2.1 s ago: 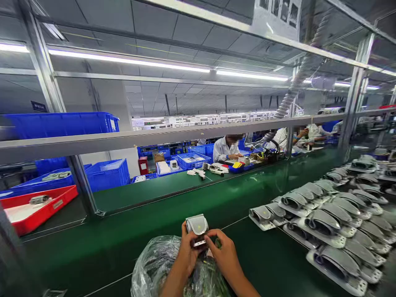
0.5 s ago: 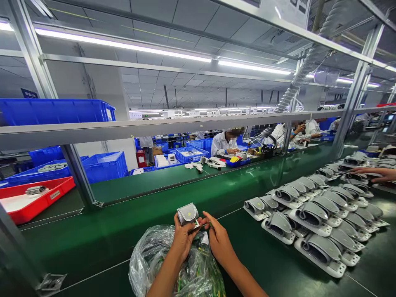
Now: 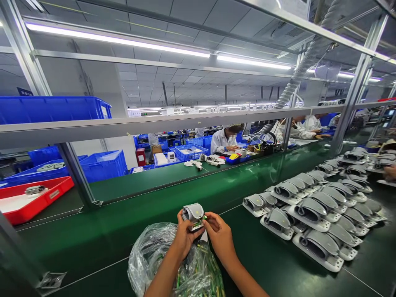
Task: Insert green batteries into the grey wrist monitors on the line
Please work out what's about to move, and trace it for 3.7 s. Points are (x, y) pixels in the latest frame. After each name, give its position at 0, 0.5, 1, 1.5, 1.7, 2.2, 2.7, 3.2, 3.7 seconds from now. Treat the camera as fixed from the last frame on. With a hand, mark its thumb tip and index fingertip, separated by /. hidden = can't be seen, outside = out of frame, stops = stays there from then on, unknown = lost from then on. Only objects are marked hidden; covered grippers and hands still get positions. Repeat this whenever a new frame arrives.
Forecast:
green battery: (205, 218) (203, 222) (202, 223) (201, 225) (201, 229) (201, 225) (202, 220) (201, 224) hidden
left hand: (194, 223)/(186, 210) (193, 225)/(185, 210) (199, 225)/(188, 211) (199, 227)/(190, 211) (200, 226)/(192, 210) (191, 221)/(182, 212) (195, 228)/(185, 211) (204, 225)/(189, 211) (203, 224)/(190, 211)
right hand: (202, 219)/(203, 215) (205, 219)/(206, 217) (197, 224)/(197, 235) (199, 225)/(198, 223) (201, 224)/(202, 224) (200, 236)/(194, 235) (202, 223)/(203, 223) (203, 225)/(200, 222) (202, 224)/(198, 222)

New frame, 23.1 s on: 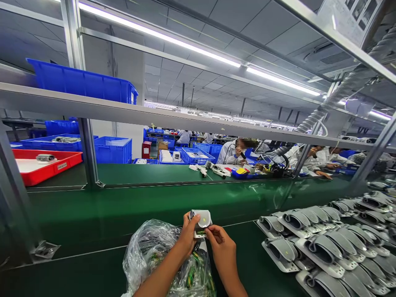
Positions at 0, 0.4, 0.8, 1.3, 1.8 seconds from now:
grey wrist monitor: (200, 222) (198, 222) (187, 214) (196, 216) (204, 219)
green battery: (201, 233) (195, 237) (188, 222) (197, 226) (204, 230)
green battery: hidden hidden (190, 280) (205, 228) (209, 227)
left hand: (198, 213)/(195, 213) (194, 211)/(193, 214) (179, 205)/(185, 206) (191, 207)/(196, 210) (198, 219)/(198, 208)
right hand: (207, 229)/(207, 230) (201, 234)/(196, 233) (197, 277)/(185, 282) (207, 227)/(207, 224) (212, 226)/(212, 230)

